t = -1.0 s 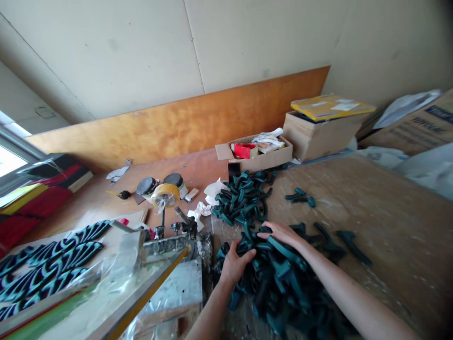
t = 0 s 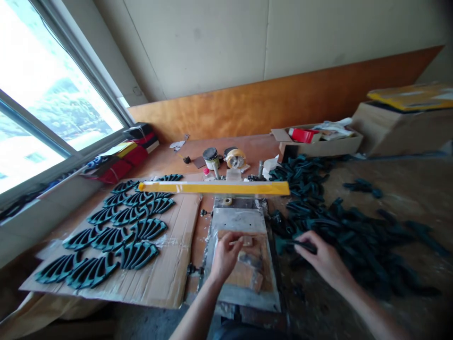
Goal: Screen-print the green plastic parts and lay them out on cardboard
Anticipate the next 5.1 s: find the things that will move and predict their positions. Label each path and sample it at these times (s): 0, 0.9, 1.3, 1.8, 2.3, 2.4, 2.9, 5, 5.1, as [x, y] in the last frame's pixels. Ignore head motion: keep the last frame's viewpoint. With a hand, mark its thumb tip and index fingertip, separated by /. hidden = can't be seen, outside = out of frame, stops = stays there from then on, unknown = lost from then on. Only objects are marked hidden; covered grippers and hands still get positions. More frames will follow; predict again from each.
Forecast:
screen-printing frame with green mesh and yellow edge: [219, 189] [217, 242] [229, 257] [228, 255] [225, 256] [224, 258] [222, 198] [218, 189] [218, 189]
small ink squeegee: [234, 176] [234, 176] [231, 225] [226, 266] [219, 264] [218, 235] [222, 181] stops
green plastic handle part: [296, 245] hidden hidden hidden hidden hidden [236, 251] [171, 262] [171, 262]
left hand: [243, 238]/[246, 238] [168, 224]/[184, 225] [196, 255]/[196, 243] [196, 256]/[199, 247] [195, 255]/[198, 247] [194, 255]/[196, 244] [166, 196]/[181, 196] unknown
right hand: [297, 244]/[298, 243] [273, 233]/[268, 229] [236, 231]/[235, 226] [243, 268]/[238, 270] [239, 259]/[234, 257] [233, 239]/[227, 229] [249, 241]/[257, 240] [309, 236]/[303, 226] [303, 232]/[300, 226]

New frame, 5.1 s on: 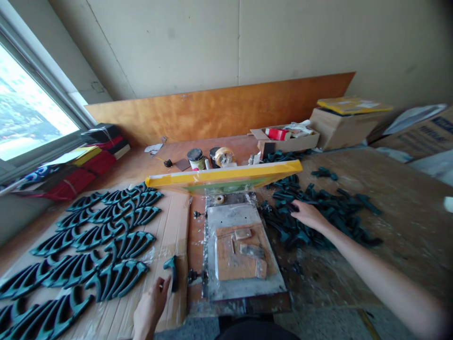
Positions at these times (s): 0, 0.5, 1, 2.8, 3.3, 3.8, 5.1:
screen-printing frame with green mesh and yellow edge: [226, 179] [226, 179] [233, 244] [228, 181] [228, 181] [228, 181] [232, 250]
small ink squeegee: [227, 173] [227, 173] [227, 173] hidden hidden hidden [242, 244]
green plastic handle part: hidden [240, 241] hidden [237, 236] [155, 282] [162, 282] [162, 282]
right hand: [294, 215]/[290, 210] [244, 241]/[238, 239] [264, 230]/[260, 231] [244, 243]/[247, 246] [305, 213]/[300, 209] [282, 221]/[282, 218] [251, 246]/[249, 252]

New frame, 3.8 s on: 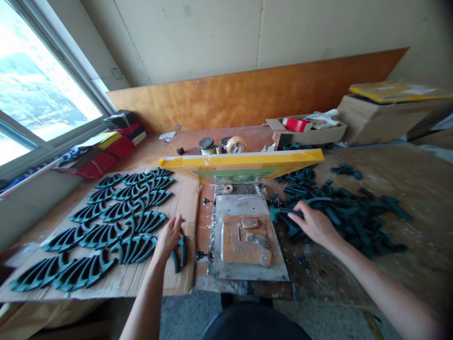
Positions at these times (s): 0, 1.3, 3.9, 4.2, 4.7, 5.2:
screen-printing frame with green mesh and yellow edge: [241, 167] [238, 237] [239, 224] [238, 237] stops
small ink squeegee: hidden [251, 230] [241, 186] [240, 207] [243, 232] [242, 193]
green plastic handle part: [285, 214] hidden [156, 265] stops
left hand: [180, 216]/[184, 219] [205, 245]/[202, 237] [184, 216]/[196, 218] [205, 243]/[203, 234] [204, 243]/[204, 236] [193, 229]/[199, 224]
right hand: [292, 215]/[292, 212] [258, 235]/[254, 240] unknown

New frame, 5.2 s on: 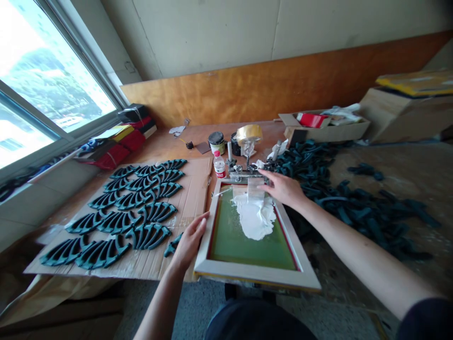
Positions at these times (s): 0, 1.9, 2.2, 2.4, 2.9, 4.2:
screen-printing frame with green mesh and yellow edge: [250, 231] [260, 162] [252, 225] [249, 232] [246, 231] [255, 167]
small ink squeegee: [256, 188] hidden [256, 184] [256, 184] [262, 230] hidden
green plastic handle part: hidden [255, 227] hidden hidden hidden [246, 224]
left hand: [205, 220]/[209, 216] [182, 166]/[201, 164] [195, 215]/[206, 215] [214, 240]/[209, 229] [214, 240]/[213, 233] [240, 227]/[248, 236]
right hand: [264, 184]/[263, 171] [268, 232]/[255, 227] unknown

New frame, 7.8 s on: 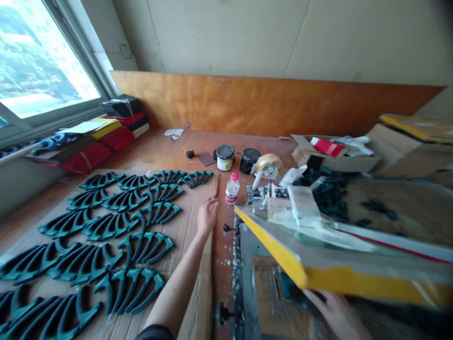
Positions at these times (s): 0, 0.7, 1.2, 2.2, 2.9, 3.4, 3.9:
screen-printing frame with green mesh and yellow edge: [340, 250] [320, 305] [280, 294] [313, 285] [305, 208] [305, 208] [296, 307]
small ink squeegee: [303, 205] [303, 205] [303, 284] [345, 281] stops
green plastic handle part: hidden hidden hidden hidden [257, 325] outside outside
left hand: [216, 204]/[216, 201] [251, 285]/[252, 271] [238, 290]/[232, 270] [249, 277]/[251, 263] [233, 288]/[235, 300] [222, 254]/[217, 249] [244, 307]/[244, 284]

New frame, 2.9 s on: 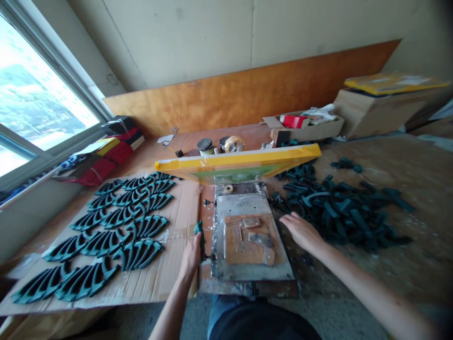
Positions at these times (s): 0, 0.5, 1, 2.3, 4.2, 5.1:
screen-printing frame with green mesh and yellow edge: [239, 165] [239, 165] [243, 235] [245, 227] [243, 235] [243, 237]
small ink squeegee: [237, 193] [237, 193] [237, 193] [237, 193] [237, 193] [243, 246]
green plastic handle part: [200, 236] [175, 249] stops
green plastic handle part: hidden [257, 233] hidden hidden [165, 257] [165, 257]
left hand: [202, 233]/[208, 244] [187, 208]/[189, 211] [192, 228]/[202, 224] [185, 219]/[198, 219] [197, 233]/[201, 227] [207, 245]/[206, 235]
right hand: [287, 230]/[277, 228] [262, 227]/[256, 224] [273, 215]/[269, 212] [258, 179]/[257, 172] [270, 204]/[265, 196] [255, 240]/[250, 243]

